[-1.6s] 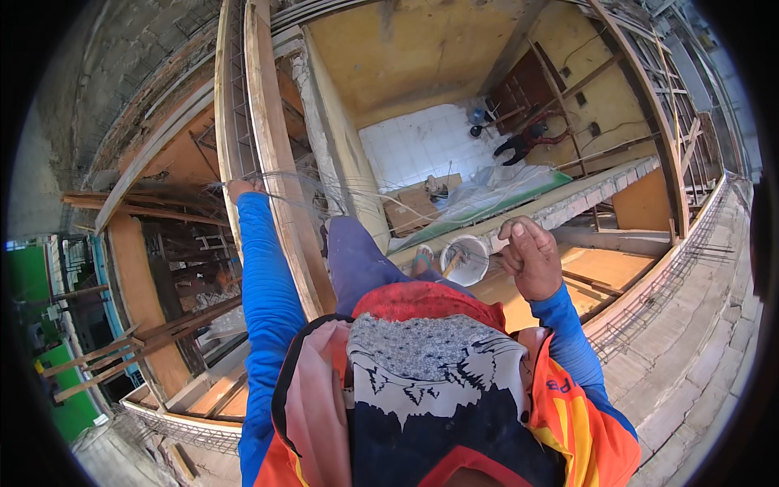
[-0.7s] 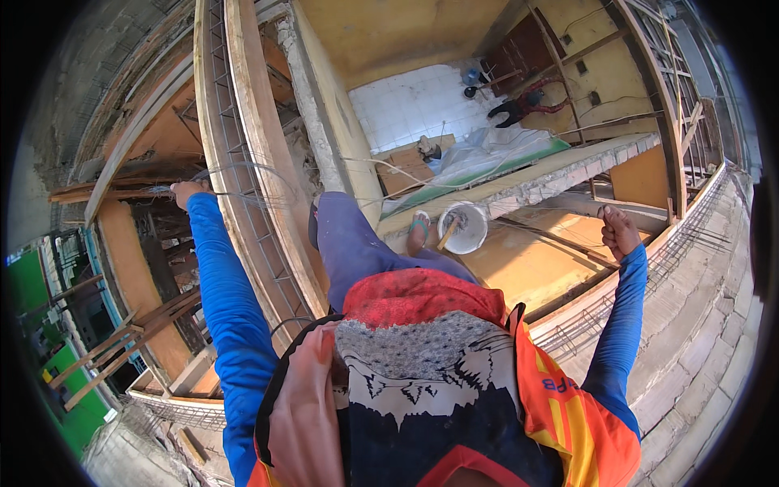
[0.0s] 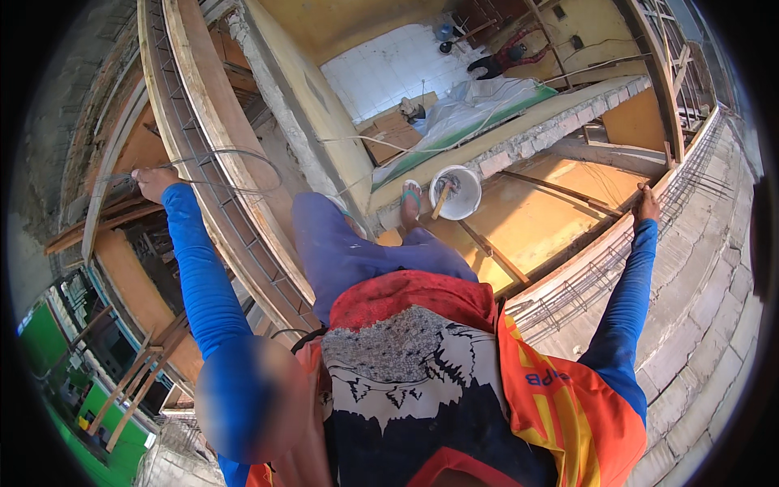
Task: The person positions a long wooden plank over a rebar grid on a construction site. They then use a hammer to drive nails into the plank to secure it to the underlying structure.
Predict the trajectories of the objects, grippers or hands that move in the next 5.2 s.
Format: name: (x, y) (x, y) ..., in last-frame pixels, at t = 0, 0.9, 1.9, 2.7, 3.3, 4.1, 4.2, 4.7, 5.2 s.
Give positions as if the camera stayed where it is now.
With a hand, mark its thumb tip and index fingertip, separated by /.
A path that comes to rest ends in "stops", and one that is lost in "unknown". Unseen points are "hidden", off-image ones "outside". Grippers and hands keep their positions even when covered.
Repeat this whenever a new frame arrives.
coil of tie wire: (222, 170) (438, 159) (472, 166) (467, 169) (456, 157) stops
thin tie wire strands: (590, 192) (538, 193) (523, 211) (517, 204) (520, 186) (494, 124) (462, 132) (402, 147) (377, 164)
left hand: (136, 170)/(148, 167) (424, 149)/(410, 155) (461, 155)/(457, 158) (449, 160)/(447, 164) (460, 167)/(461, 173) (441, 161)/(452, 169) (447, 158)/(462, 164) (342, 85)/(358, 90) (278, 88)/(296, 89)
right hand: (646, 185)/(639, 184) (580, 224)/(573, 222) (545, 255)/(544, 251) (535, 246)/(531, 242) (534, 221)/(525, 217) (524, 166)/(510, 162) (506, 163)/(493, 159) (461, 176)/(448, 173) (413, 207)/(417, 190)

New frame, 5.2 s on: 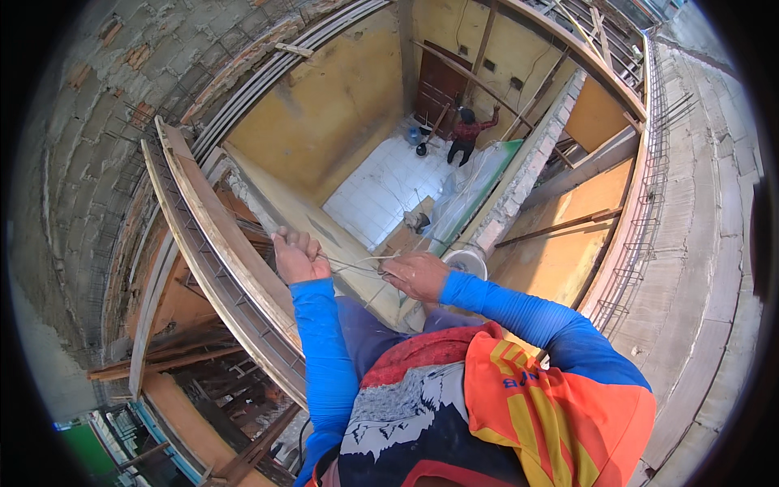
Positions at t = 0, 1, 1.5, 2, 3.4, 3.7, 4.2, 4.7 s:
thin tie wire strands: (351, 264) (321, 273) (288, 304) (273, 248) (293, 369) (277, 320) (342, 350) (335, 321)
left hand: (274, 231)/(285, 230) (210, 245)/(224, 240) (168, 264)/(179, 256) (158, 312)/(164, 307) (175, 380)/(183, 380) (172, 355)/(180, 351) (320, 320)/(326, 317) (323, 307)/(328, 309)
right hand: (388, 287)/(387, 274) (406, 303)/(412, 307) (433, 318)/(439, 322) (411, 192)/(420, 209) (421, 350)/(432, 349) (408, 237)/(415, 241) (463, 285)/(464, 287) (468, 293)/(473, 296)

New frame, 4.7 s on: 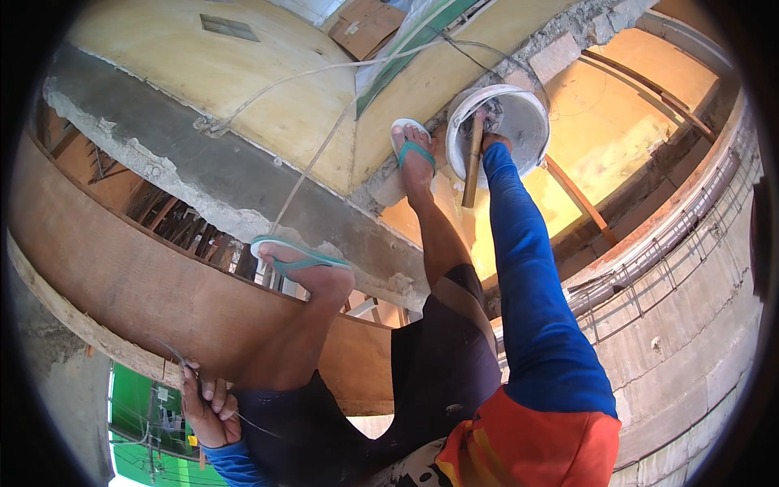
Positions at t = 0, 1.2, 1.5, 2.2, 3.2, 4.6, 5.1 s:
thin tie wire strands: (219, 399) (208, 388) (185, 362) (336, 262) (294, 305) hidden (322, 429)
claw hammer with wooden handle: (475, 155) (475, 155) (475, 155) (475, 155) (459, 119) (376, 178) (127, 381)
left hand: (182, 372)/(192, 364) (168, 354)/(182, 348) (171, 347)/(183, 338) (332, 274)/(336, 250) (285, 280)/(294, 259) (260, 437)/(262, 428) (310, 432)/(311, 420)
right hand: (480, 134)/(487, 139) (482, 130)/(492, 130) (477, 128)/(490, 131) (379, 252)/(377, 229) (453, 137)/(464, 130) (385, 304)/(339, 211) (145, 393)/(140, 378)

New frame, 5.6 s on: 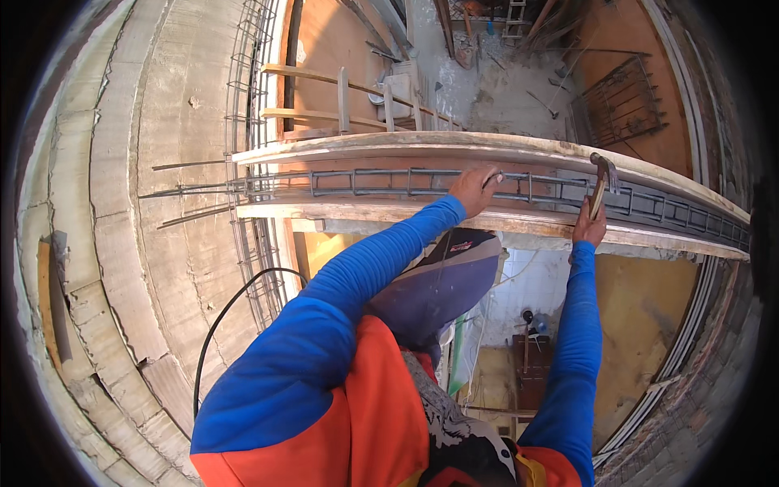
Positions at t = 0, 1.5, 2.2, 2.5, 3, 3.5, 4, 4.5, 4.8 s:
thin tie wire strands: (469, 209) (498, 199) (485, 203) (486, 209) (493, 205) (493, 197) (495, 202) stops
claw hammer with wooden handle: (599, 191) (603, 183) (462, 334) (479, 347) (618, 273) (569, 113) (566, 97) (550, 92) (550, 92)
left hand: (499, 179)/(497, 177) (532, 140)/(523, 135) (527, 132)/(518, 128) (527, 136)/(519, 132) (532, 129)/(521, 128) (534, 135)/(528, 133) stops
right hand: (587, 199)/(588, 198) (589, 198)/(587, 203) (454, 337)/(452, 335) (472, 345)/(471, 346) (601, 278)/(600, 276) (577, 141)/(582, 132) (574, 119)/(580, 109) (565, 102)/(566, 96) (567, 98)/(567, 95)

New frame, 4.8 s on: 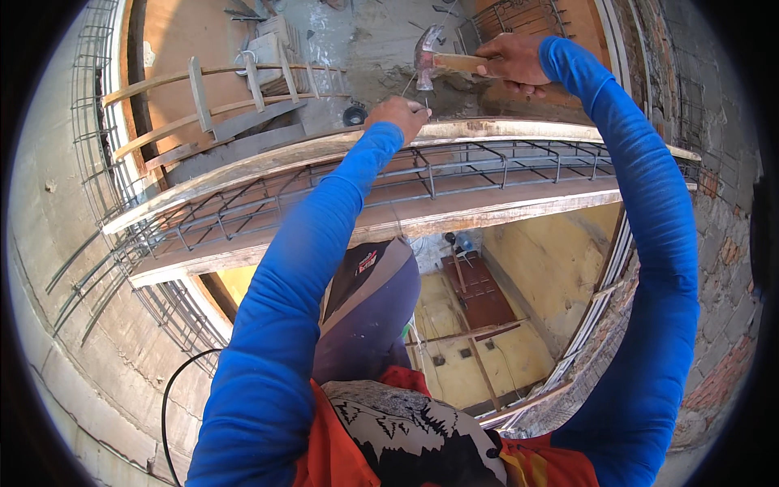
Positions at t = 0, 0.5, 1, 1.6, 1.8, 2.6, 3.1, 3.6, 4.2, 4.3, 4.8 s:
claw hammer with wooden handle: (455, 63) (466, 61) (482, 2) (450, 51) (454, 52) (465, 73) (492, 30) (458, 88) (461, 96) (481, 100) (527, 263)
left hand: (431, 112)/(421, 112) (432, 113)/(426, 111) (429, 114)/(422, 113) (431, 113)/(420, 111) (430, 119)/(420, 117) (425, 130)/(413, 128) (425, 131)/(413, 129) (423, 132)/(411, 130) (422, 129)/(408, 128) (419, 126)/(406, 124) (371, 116)/(377, 115)
right hand: (480, 67)/(476, 57) (494, 64)/(490, 57) (482, 21)/(475, 0) (482, 61)/(480, 49) (481, 62)/(478, 46) (497, 74)/(495, 59) (474, 72)/(473, 50) (483, 82)/(478, 64) (490, 99)/(493, 84) (500, 118)/(502, 105) (500, 282)/(498, 278)

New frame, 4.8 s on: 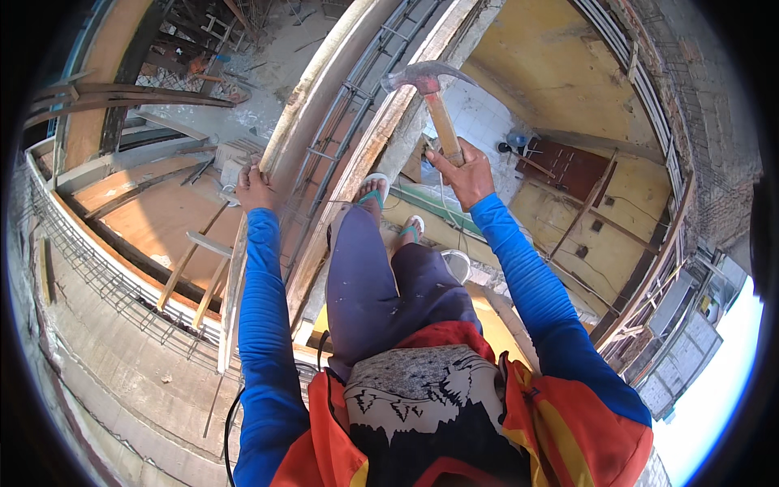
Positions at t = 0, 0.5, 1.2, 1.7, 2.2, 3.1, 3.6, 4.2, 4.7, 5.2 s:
thin tie wire strands: hidden hidden (426, 243) (409, 242) (419, 246) (422, 217) (390, 201) (352, 182) stops
claw hammer with wooden handle: (441, 119) (473, 224) (418, 240) (405, 243) (419, 245) (420, 229) (416, 227) (423, 214) (398, 210) (408, 223)
small steel nail: hidden hidden hidden hidden hidden (435, 214) (403, 196) (363, 175) (370, 177) (371, 177)
left hand: (255, 166)/(260, 161) (407, 203)/(410, 209) (425, 243)/(416, 231) (407, 246)/(403, 240) (418, 255)/(422, 251) (432, 209)/(434, 210) (413, 211)/(416, 214) (370, 176)/(372, 176) stops
right hand: (430, 159)/(438, 155) (462, 228)/(467, 222) (429, 266)/(430, 268) (423, 263)/(424, 266) (434, 269)/(431, 272) (433, 222)/(435, 221) (411, 232)/(408, 230) (416, 228)/(409, 223) (395, 227)/(391, 221) (394, 233)/(386, 232)

